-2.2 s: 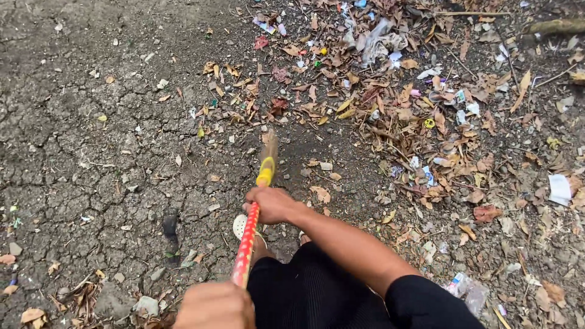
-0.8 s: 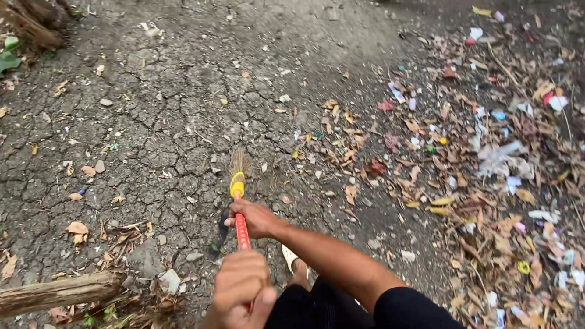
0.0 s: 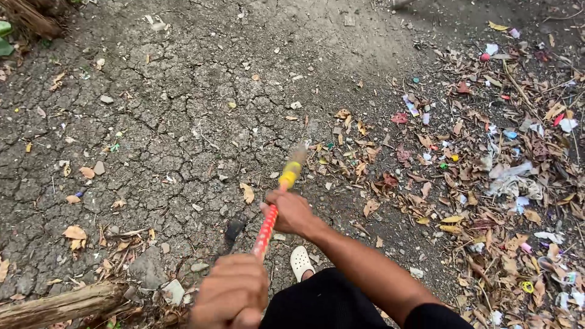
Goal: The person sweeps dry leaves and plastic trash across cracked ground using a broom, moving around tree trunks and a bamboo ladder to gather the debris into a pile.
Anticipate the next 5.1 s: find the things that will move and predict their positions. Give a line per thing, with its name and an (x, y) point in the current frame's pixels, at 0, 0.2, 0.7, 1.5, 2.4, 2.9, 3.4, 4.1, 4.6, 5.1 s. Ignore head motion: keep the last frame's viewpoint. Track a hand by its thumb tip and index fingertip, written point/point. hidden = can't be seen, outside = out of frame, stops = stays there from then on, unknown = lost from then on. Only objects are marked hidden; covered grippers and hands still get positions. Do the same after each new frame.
broom with red dotted handle: (271, 218) (274, 200) (321, 199) (342, 135) (391, 123) (347, 71) (349, 67) (344, 50) (408, 45) (414, 2)
dry leaves and plastic trash: (484, 178) (476, 171) (483, 154) (538, 43) (571, 43) outside outside outside outside outside
left hand: (258, 304)/(245, 315) (284, 243)/(270, 256) (273, 214)/(271, 236) (316, 112)/(310, 145) (345, 81)/(340, 110) (399, 63)/(367, 73) (303, 7)/(301, 34) outside/(324, 16) outside outside
right hand: (264, 206)/(274, 210) (263, 200)/(276, 201) (317, 203)/(326, 203) (330, 159)/(335, 158) (379, 146)/(381, 146) (321, 92)/(329, 99) (342, 98)/(348, 100) (333, 83)/(338, 85) (396, 79)/(403, 90) (379, 36)/(381, 42)

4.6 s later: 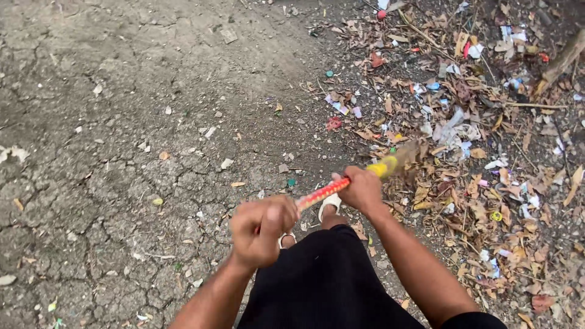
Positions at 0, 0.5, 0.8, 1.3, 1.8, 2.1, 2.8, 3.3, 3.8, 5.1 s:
broom with red dotted handle: (337, 186) (319, 131) (368, 123) (382, 87) (398, 95) (413, 88) (352, 50) (355, 4) (339, 35) outside
dry leaves and plastic trash: (443, 137) (528, 63) (576, 16) outside outside outside outside outside outside outside
left hand: (279, 209)/(278, 235) (400, 176)/(371, 190) (371, 104)/(359, 133) (426, 122)/(399, 136) (394, 49)/(385, 84) (388, 55)/(372, 90) outside/(336, 10) outside outside outside
right hand: (332, 177)/(344, 183) (290, 138)/(294, 135) (347, 143)/(353, 136) (348, 99)/(353, 101) (372, 119)/(375, 116) (390, 113)/(392, 111) (333, 84)/(336, 83) (340, 45)/(347, 48) (337, 71)/(335, 75) (363, 4)/(368, 4)

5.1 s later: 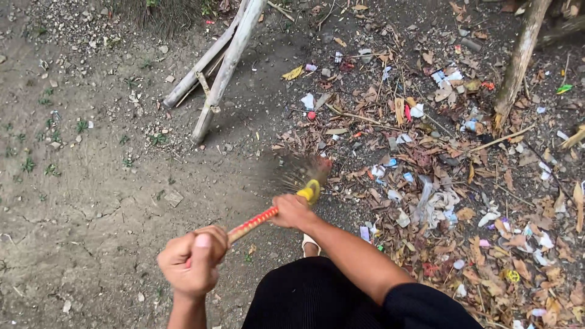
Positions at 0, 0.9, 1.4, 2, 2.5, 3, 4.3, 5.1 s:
broom with red dotted handle: (270, 214) (251, 177) (261, 184) (212, 111) (211, 88) (230, 86) (284, 43) (307, 28)
dry leaves and plastic trash: (434, 201) (427, 157) (412, 137) (341, 79) (298, 25) (338, 56) outside outside
left hand: (207, 237)/(203, 263) (249, 196)/(235, 221) (126, 240)/(139, 271) (213, 123)/(185, 137) (72, 35)/(85, 73) (142, 36)/(152, 60) outside outside
right hand: (272, 217)/(277, 209) (250, 187)/(256, 180) (259, 185)/(275, 183) (211, 129)/(222, 125) (235, 115)/(247, 119) (251, 116)/(255, 114) (291, 81)/(296, 83) (307, 66)/(311, 67)

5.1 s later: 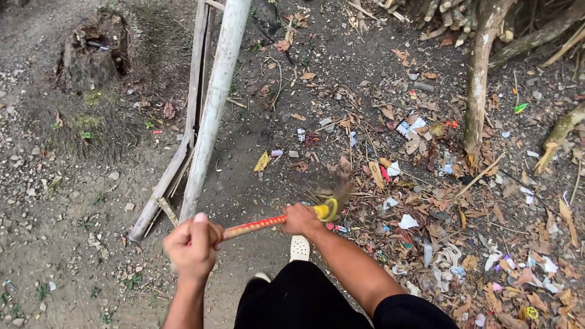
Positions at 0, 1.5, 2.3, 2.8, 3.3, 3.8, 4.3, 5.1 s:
broom with red dotted handle: (277, 220) (218, 160) (236, 91) (292, 100) (306, 76) (349, 106) (319, 78) (294, 37)
dry leaves and plastic trash: (443, 242) (328, 174) (363, 87) (434, 63) (457, 45) (470, 104) (498, 32) outside
left hand: (201, 216)/(206, 243) (134, 134)/(122, 158) (222, 107)/(194, 114) (211, 31)/(211, 58) (277, 29)/(267, 57) (294, 52)/(290, 73) (275, 33)/(261, 52) outside
right hand: (284, 226)/(288, 220) (240, 176)/(247, 172) (236, 105)/(245, 109) (300, 129)/(301, 127) (300, 97)/(305, 101) (353, 132)/(354, 132) (311, 106)/(316, 108) (291, 76)/(300, 83)

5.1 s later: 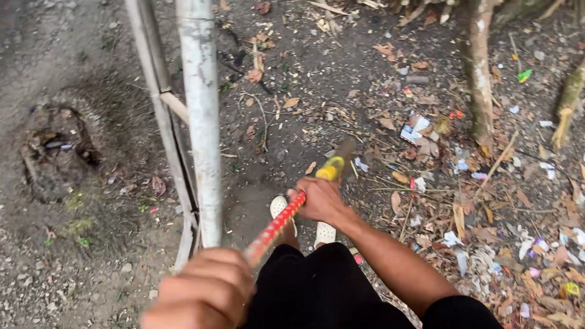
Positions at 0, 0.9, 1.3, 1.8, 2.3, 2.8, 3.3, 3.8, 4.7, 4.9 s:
broom with red dotted handle: (294, 206) (215, 168) (239, 154) (241, 137) (282, 113) (292, 79) (305, 93) (313, 100) (339, 77) (355, 93)
dry leaves and plastic trash: (471, 247) (337, 163) (364, 179) (345, 154) (445, 118) (491, 61) (503, 52) (496, 116) (554, 92) (542, 118)
left hand: (224, 318)/(218, 316) (192, 255)/(159, 248) (217, 170)/(194, 187) (219, 197)/(184, 202) (254, 92)/(244, 115) (332, 94)/(297, 110) (215, 67)/(216, 109) (295, 81)/(278, 106) (365, 90)/(337, 102) (360, 88)/(337, 102)
right hand: (291, 196)/(304, 198) (228, 170)/(233, 166) (251, 163)/(255, 157) (252, 139)/(259, 136) (286, 133)/(291, 129) (277, 94)/(286, 97) (292, 116)/(309, 118) (305, 119)/(313, 119) (320, 92)/(329, 95) (342, 110)/(347, 109)

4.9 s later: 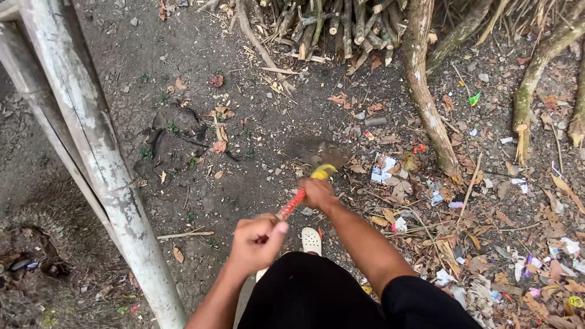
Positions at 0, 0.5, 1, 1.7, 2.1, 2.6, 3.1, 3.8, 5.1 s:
broom with red dotted handle: (299, 196) (331, 167) (349, 135) (281, 52) outside outside outside outside (253, 9)
dry leaves and plastic trash: (462, 260) (462, 235) (462, 235) (462, 235) hidden hidden hidden hidden hidden
left hand: (288, 229)/(267, 247) (277, 210)/(270, 172) (320, 155)/(314, 127) (279, 79)/(281, 73) (263, 6)/(258, 11) (273, 9)/(274, 14) outside outside (261, 31)/(261, 34)
right hand: (297, 196)/(302, 192) (339, 180)/(341, 179) (333, 128)/(326, 132) outside/(351, 1) outside outside outside outside outside

